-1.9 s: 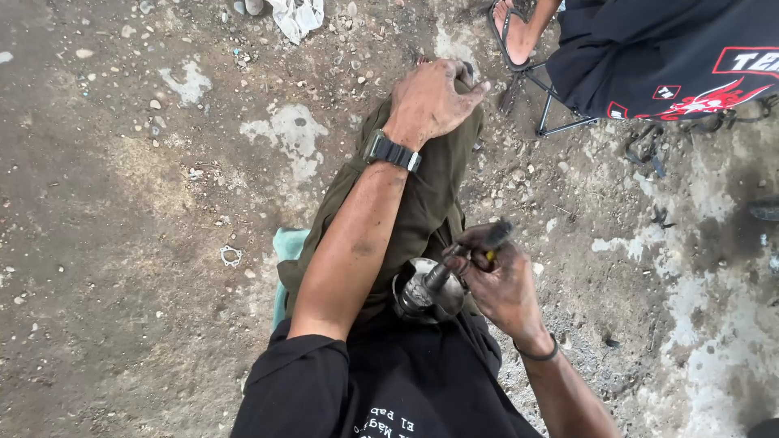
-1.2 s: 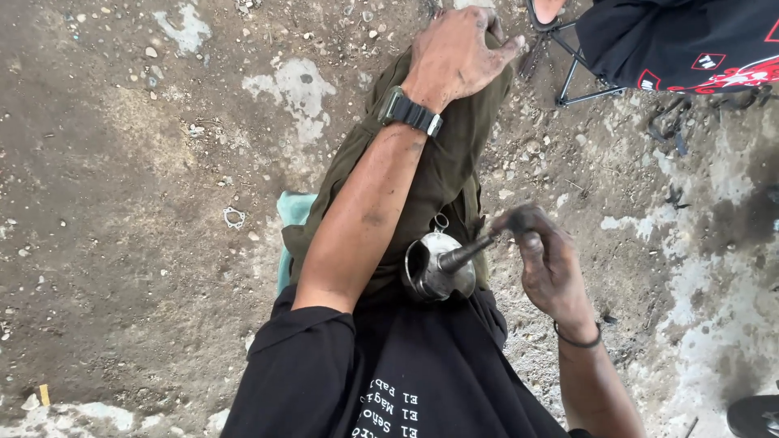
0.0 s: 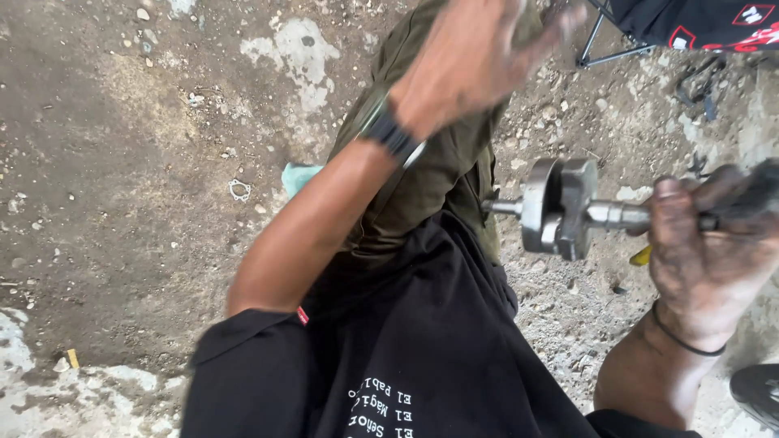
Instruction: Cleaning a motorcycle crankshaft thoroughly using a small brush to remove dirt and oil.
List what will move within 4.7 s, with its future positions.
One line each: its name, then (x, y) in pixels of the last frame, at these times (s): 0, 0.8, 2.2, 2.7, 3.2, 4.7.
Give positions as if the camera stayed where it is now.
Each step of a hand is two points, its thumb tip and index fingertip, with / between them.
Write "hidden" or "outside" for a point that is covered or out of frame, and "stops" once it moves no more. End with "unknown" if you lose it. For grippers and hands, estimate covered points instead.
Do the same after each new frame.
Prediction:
metal motorcycle crankshaft: (560, 209) (506, 181) (467, 193) (478, 191) (489, 168) (472, 209)
small yellow-handled brush: (657, 247) (546, 238) hidden (566, 215) (530, 178) (520, 198)
left hand: (582, 11)/outside (516, 175)/(510, 150) (455, 241)/(496, 118) (460, 213)/(462, 160) (498, 190)/(463, 154) (451, 226)/(461, 189)
right hand: (671, 184)/(712, 198) (508, 235)/(523, 235) (448, 249)/(464, 262) (505, 227)/(516, 188) (488, 189)/(520, 163) (476, 239)/(491, 174)

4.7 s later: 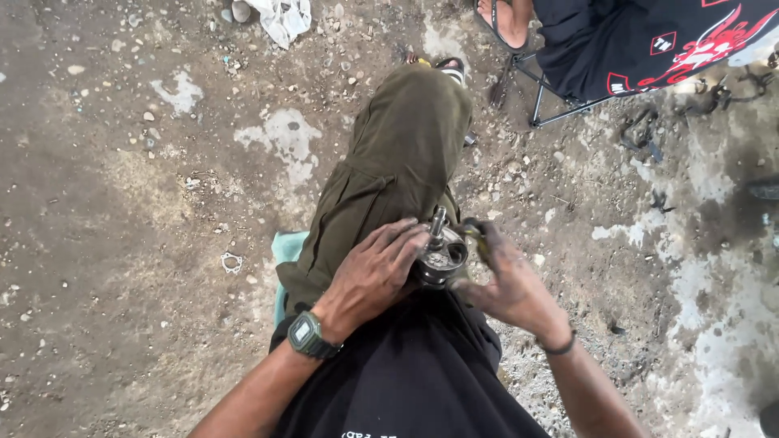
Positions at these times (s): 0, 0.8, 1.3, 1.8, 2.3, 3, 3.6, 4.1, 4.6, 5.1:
metal motorcycle crankshaft: (439, 254) (488, 222) (431, 251) (433, 252) (441, 259) stops
small yellow-handled brush: (478, 241) (529, 210) (453, 227) (458, 239) (484, 235) (528, 226) (512, 228) (521, 213) (504, 224) (517, 224)
left hand: (423, 271)/(427, 238) (398, 361)/(397, 365) (389, 292)/(373, 252) (418, 311)/(398, 258) (413, 284)/(427, 230) (417, 284)/(431, 231) (440, 316)/(439, 227) (455, 244)/(450, 226) (451, 240)/(448, 223) (449, 242)/(444, 225)
right hand: (447, 281)/(452, 223) (502, 230)/(511, 201) (411, 277)/(448, 222) (413, 285)/(450, 231) (476, 242)/(475, 234) (478, 223)/(495, 221) (473, 226)/(479, 214) (473, 219)/(479, 213) (471, 236)/(474, 233) (476, 227)/(480, 224)

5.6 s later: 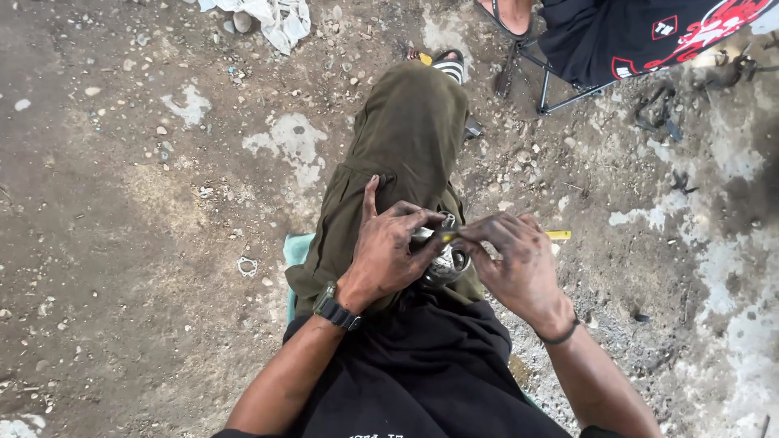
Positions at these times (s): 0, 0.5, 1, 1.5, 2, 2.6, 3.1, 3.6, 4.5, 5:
small yellow-handled brush: (505, 236) (511, 241) (515, 218) (508, 217) (487, 210) (493, 205) (493, 210) (496, 206) (481, 208) (484, 207)
right hand: (462, 239)/(466, 239) (469, 239)/(473, 239) (479, 223)/(476, 222) (476, 226)/(480, 223) (462, 238)/(457, 233) (473, 195)/(480, 188) (470, 206)/(470, 202) (474, 189)/(476, 185) (468, 203)/(468, 200) (465, 207)/(464, 204)

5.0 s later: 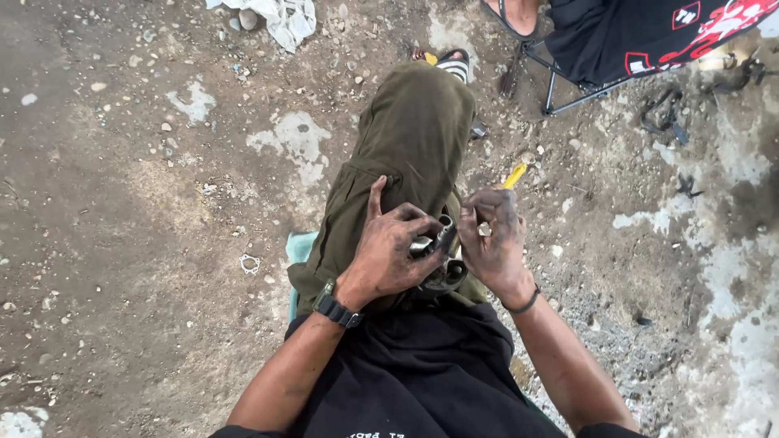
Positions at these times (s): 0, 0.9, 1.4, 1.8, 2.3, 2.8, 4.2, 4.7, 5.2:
small yellow-handled brush: (488, 208) (492, 209) (496, 210) (497, 206) (513, 216) (478, 233) (506, 254) (520, 244) (516, 238)
left hand: (447, 246)/(441, 235) (447, 240)/(439, 235) (449, 243)/(441, 235) (450, 249)/(440, 233) (451, 245)/(444, 229) (450, 264)/(448, 240) (450, 310)/(448, 222) (441, 309)/(440, 240) (463, 281)/(439, 238)
right hand: (468, 208)/(468, 205) (465, 207)/(463, 198) (468, 208)/(460, 195) (471, 201)/(466, 183) (479, 209)/(470, 187) (478, 242)/(469, 241) (462, 289)/(448, 228) (460, 299)/(467, 245) (490, 245)/(481, 229)

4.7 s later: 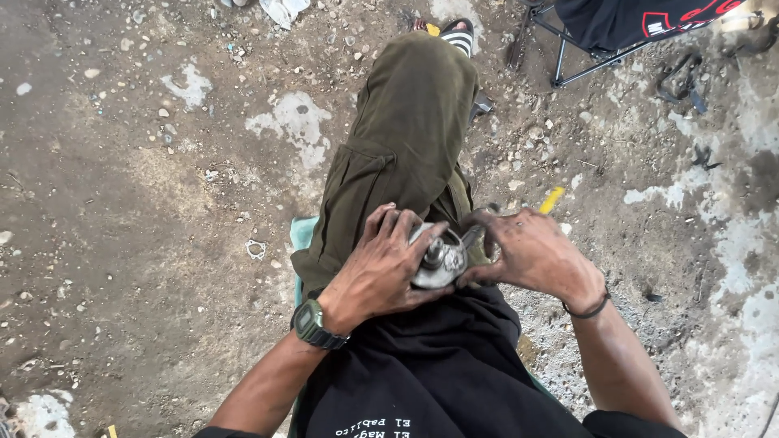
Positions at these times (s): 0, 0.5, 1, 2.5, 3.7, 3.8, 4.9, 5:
metal motorcycle crankshaft: (438, 257) (455, 237) stops
small yellow-handled brush: (526, 226) (522, 220) (547, 211) (525, 207) (482, 193) (496, 190) (485, 192) (483, 192)
left hand: (445, 295)/(442, 225) (467, 265)/(442, 222) stops
right hand: (465, 284)/(471, 229) (494, 229)/(485, 212) (494, 215)/(505, 214) (498, 215)/(498, 212) (481, 210)/(474, 204) (487, 205)/(478, 201) (485, 208)/(475, 204) (485, 210)/(475, 207)

